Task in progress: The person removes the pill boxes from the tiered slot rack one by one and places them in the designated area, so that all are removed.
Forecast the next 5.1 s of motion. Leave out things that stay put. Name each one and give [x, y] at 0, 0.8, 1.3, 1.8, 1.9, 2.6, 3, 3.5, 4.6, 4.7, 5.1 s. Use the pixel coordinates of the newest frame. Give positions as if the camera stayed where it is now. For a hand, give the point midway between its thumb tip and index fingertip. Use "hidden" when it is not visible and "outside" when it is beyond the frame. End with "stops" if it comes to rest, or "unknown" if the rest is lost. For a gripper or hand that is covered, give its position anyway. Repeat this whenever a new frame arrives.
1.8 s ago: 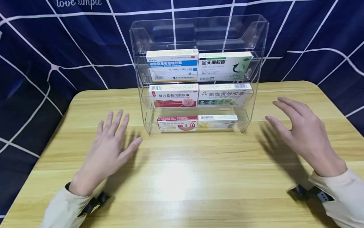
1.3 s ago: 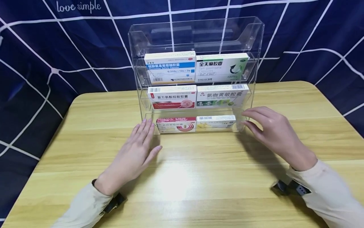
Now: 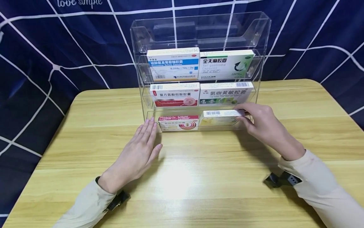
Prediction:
small yellow and white pill box: [222, 119] [227, 121] [222, 140] [217, 141] stops
small white pill box with magenta rings: [179, 124] [179, 124] [179, 124] [179, 124] [179, 124] [179, 124] [179, 124] [179, 124] [179, 121] [179, 119] [182, 116]
right hand: [243, 114] [249, 118] [243, 135] [241, 133] [241, 137] [233, 145] [229, 140] [211, 122] [203, 119] [204, 118] [207, 116]

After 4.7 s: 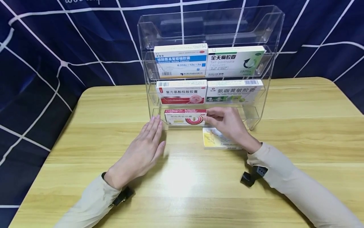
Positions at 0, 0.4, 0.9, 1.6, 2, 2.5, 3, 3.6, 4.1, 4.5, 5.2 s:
small white pill box with magenta rings: [185, 117] [189, 114] [190, 116] [188, 134] [182, 140] [182, 142] [183, 141] [184, 139] stops
right hand: [210, 116] [214, 114] [216, 117] [212, 131] [203, 133] [191, 149] [191, 150] [192, 147] [193, 146] [204, 121] [258, 83]

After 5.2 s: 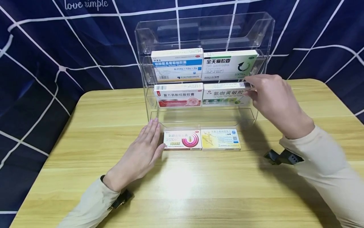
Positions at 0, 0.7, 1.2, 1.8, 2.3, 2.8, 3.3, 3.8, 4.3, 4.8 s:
white pill box with green cartoon strip: [229, 94] [230, 91] [234, 88] [233, 92] [231, 122] [233, 142] [231, 159] [230, 164] stops
right hand: [251, 86] [259, 84] [266, 81] [267, 90] [260, 109] [260, 129] [254, 145] [254, 151] [236, 171] [234, 172]

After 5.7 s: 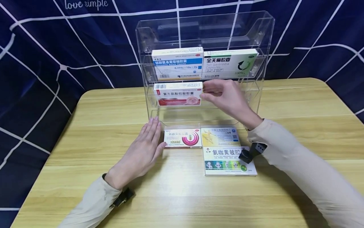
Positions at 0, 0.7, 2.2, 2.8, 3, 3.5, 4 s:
white pill box with red band: [179, 94] [178, 94] [199, 127] [194, 143] [191, 152] [183, 163] [180, 165]
right hand: [207, 90] [206, 88] [230, 121] [221, 136] [217, 143] [208, 151] [191, 174]

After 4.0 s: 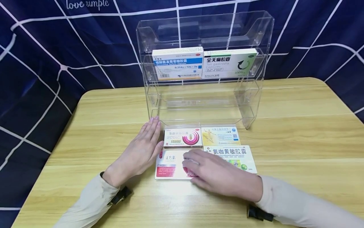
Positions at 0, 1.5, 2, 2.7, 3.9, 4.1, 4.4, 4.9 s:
white and green pill box with curved arrow: [230, 64] [230, 64] [230, 64] [229, 64] [230, 60] [232, 56] [238, 50] [246, 52]
right hand: [192, 173] [189, 168] [193, 157] [249, 52] [253, 52] [257, 48] [270, 40] [286, 42]

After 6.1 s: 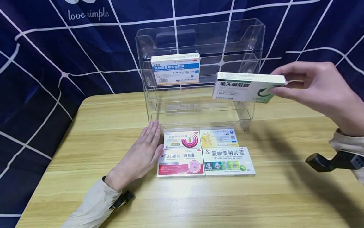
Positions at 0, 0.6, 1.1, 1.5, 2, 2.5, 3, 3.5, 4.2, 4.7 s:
white and green pill box with curved arrow: [248, 87] [251, 100] [251, 112] [249, 119] [248, 127] [246, 131] [241, 149] [239, 173] [237, 192] [234, 190]
right hand: [278, 86] [284, 99] [283, 112] [281, 118] [278, 124] [276, 128] [269, 142] [265, 163] [261, 180] [263, 177]

